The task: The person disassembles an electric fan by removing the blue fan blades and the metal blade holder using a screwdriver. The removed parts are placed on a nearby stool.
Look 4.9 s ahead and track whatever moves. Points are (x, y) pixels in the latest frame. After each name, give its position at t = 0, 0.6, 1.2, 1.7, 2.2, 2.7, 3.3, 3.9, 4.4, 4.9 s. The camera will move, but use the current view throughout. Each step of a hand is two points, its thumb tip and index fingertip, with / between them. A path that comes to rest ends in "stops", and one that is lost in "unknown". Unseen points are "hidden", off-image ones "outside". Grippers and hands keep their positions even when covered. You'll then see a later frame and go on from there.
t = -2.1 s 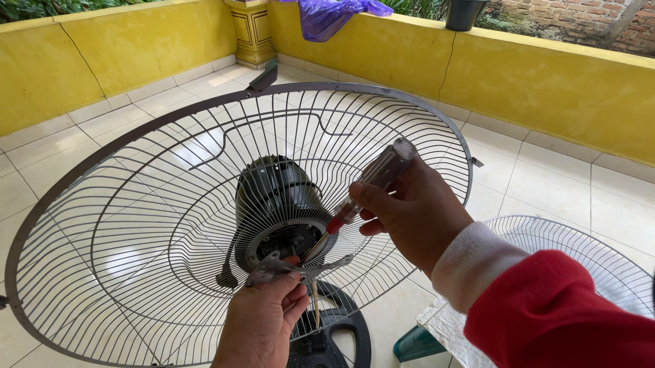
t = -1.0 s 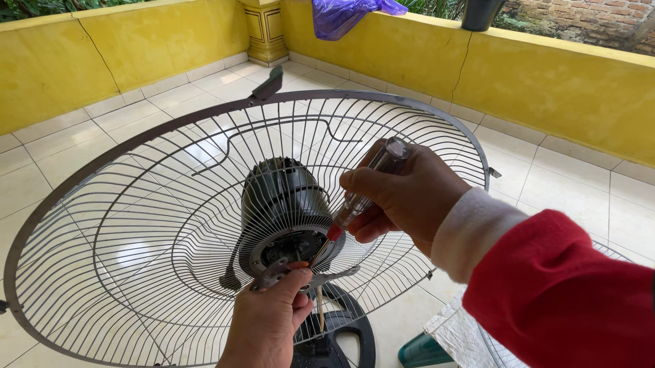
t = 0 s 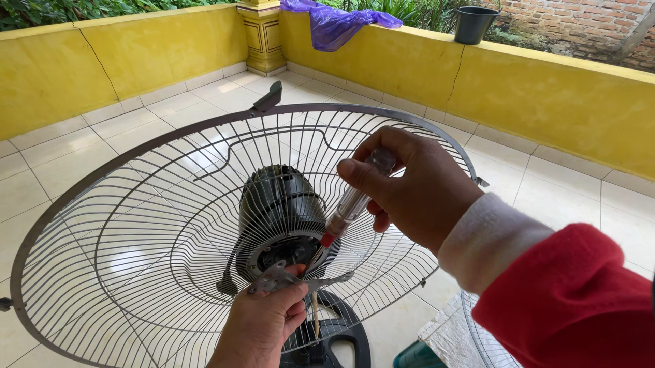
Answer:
clear-handled screwdriver with red collar: (345, 214) (345, 211) (347, 211) (353, 212) (355, 216) (367, 235) (369, 222) (377, 233) (379, 226) (328, 248)
right hand: (345, 173)/(355, 169) (368, 184)/(356, 156) (379, 180)/(373, 154) (381, 172)/(379, 159) (384, 170)/(378, 154) (388, 187)/(387, 184) (399, 191)/(397, 199) (380, 205)/(374, 224) (358, 221)/(359, 226) (318, 270)/(333, 278)

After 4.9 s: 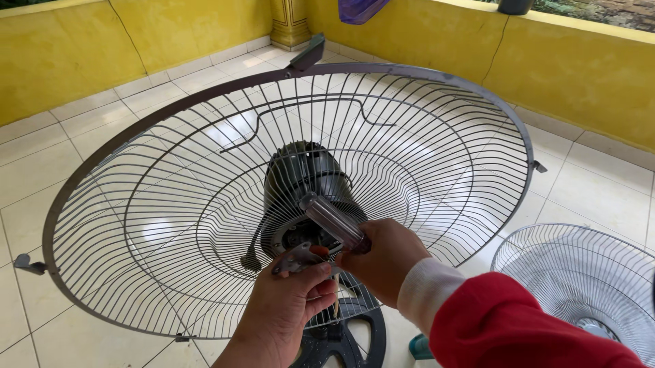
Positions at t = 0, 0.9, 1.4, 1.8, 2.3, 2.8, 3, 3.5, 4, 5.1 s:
clear-handled screwdriver with red collar: (348, 235) (346, 246) (354, 247) (358, 250) (354, 245) (336, 234) (334, 229) (318, 225) (344, 230) (393, 302)
three-armed metal blade holder: (310, 259) (310, 258) (312, 256) (313, 257) (312, 258) (309, 256) (312, 251) (303, 249) (309, 262) (322, 339)
left hand: (329, 261)/(327, 261) (324, 257)/(325, 260) (323, 255)/(322, 255) (323, 254)/(326, 254) (321, 256)/(322, 256) (326, 258)/(325, 260) (325, 256)/(323, 259) (321, 251)/(317, 248) (324, 266)/(318, 263) (336, 342)/(334, 328)
right hand: (337, 258)/(352, 265) (332, 269)/(332, 272) (330, 275)/(333, 277) (331, 273)/(333, 261) (332, 265)/(329, 263) (335, 240)/(341, 239) (326, 243)/(336, 243) (318, 242)/(331, 242) (347, 244)/(352, 250) (371, 320)/(385, 333)

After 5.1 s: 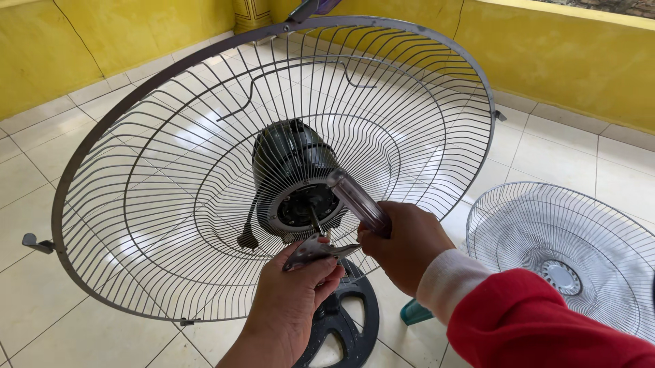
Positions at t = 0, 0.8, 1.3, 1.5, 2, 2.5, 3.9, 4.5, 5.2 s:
clear-handled screwdriver with red collar: (372, 217) (524, 254) outside outside outside outside outside outside outside
three-armed metal blade holder: (320, 251) (436, 269) (585, 324) outside outside outside outside outside outside
left hand: (332, 251)/(329, 246) (449, 286)/(407, 238) (555, 307)/(555, 282) (627, 324)/(634, 303) outside/(644, 322) outside outside/(610, 367) outside outside
right hand: (356, 231)/(368, 240) (483, 250)/(472, 249) outside outside outside outside outside outside outside

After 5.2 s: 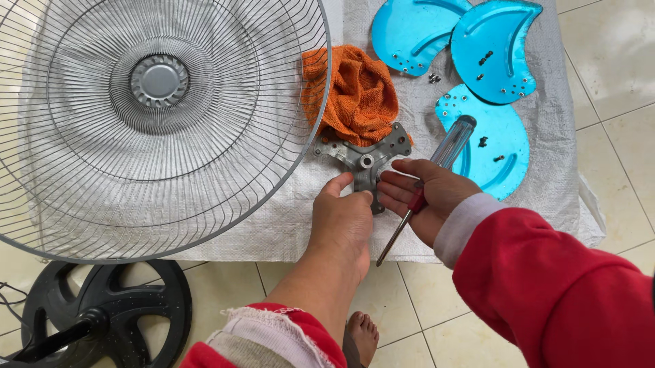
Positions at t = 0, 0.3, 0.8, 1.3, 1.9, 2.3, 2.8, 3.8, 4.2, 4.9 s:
clear-handled screwdriver with red collar: (430, 179) (447, 169) (456, 193) (346, 314) outside hidden hidden outside outside outside
three-armed metal blade holder: (366, 163) (365, 168) (418, 138) (418, 138) (418, 138) (418, 138) (418, 138) hidden hidden hidden
left hand: (369, 197)/(350, 178) (367, 202)/(353, 183) (388, 225)/(381, 205) (290, 367)/outside unknown
right hand: (407, 163)/(396, 165) (424, 153)/(412, 155) (415, 184)/(422, 185) (381, 240)/(373, 238) unknown

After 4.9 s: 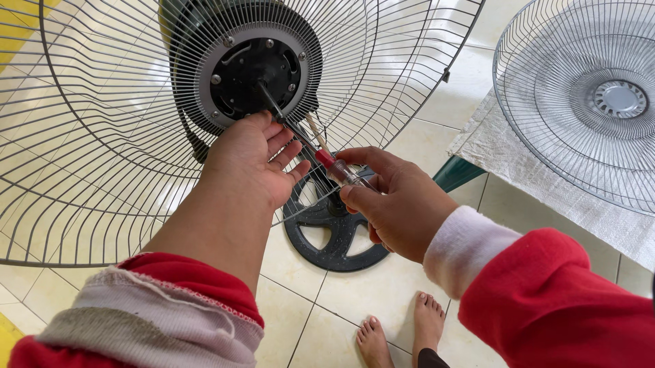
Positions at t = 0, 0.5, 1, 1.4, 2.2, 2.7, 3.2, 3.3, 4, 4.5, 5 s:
clear-handled screwdriver with red collar: (341, 174) (330, 177) (326, 170) (328, 167) (339, 165) (331, 173) (325, 180) (330, 178) (336, 174) stops
left hand: (261, 109)/(280, 120) (243, 93)/(274, 122) (261, 83)/(282, 104) (267, 86)/(281, 103) (268, 80)/(280, 101) (260, 80)/(277, 103) (255, 84)/(270, 108) (256, 86)/(270, 111) (249, 91)/(275, 112) (268, 115)/(277, 112) (279, 123)/(284, 110)
right hand: (340, 191)/(340, 161) (343, 182)/(334, 187) (333, 175)/(325, 183) (331, 174)/(323, 181) (341, 189)/(353, 159) (333, 202)/(351, 185) (329, 204)/(342, 198) (336, 211)/(349, 190) (340, 202)/(357, 175) (333, 206)/(352, 170) (336, 201)/(348, 167)

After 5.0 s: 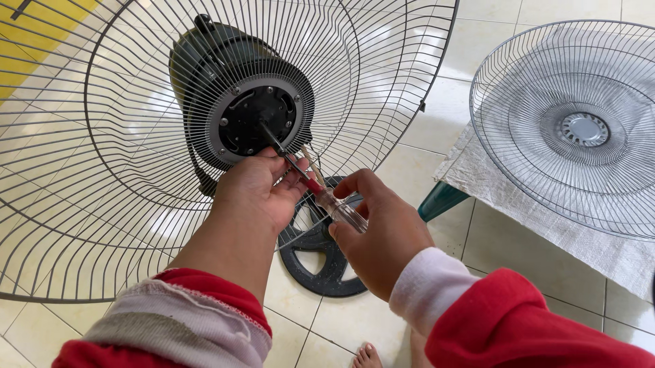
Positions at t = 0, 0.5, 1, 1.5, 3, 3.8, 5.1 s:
left hand: (278, 159)/(282, 147) (287, 161)/(284, 150) (288, 163)/(287, 151) (292, 163)/(290, 157) (266, 157)/(280, 154) (264, 156)/(278, 152) (258, 152)/(270, 150)
right hand: (333, 228)/(342, 197) (339, 213)/(329, 235) (338, 220)/(354, 200) (328, 217)/(344, 197) (338, 239)/(346, 212) (338, 219)/(339, 211) (330, 243)/(340, 206)

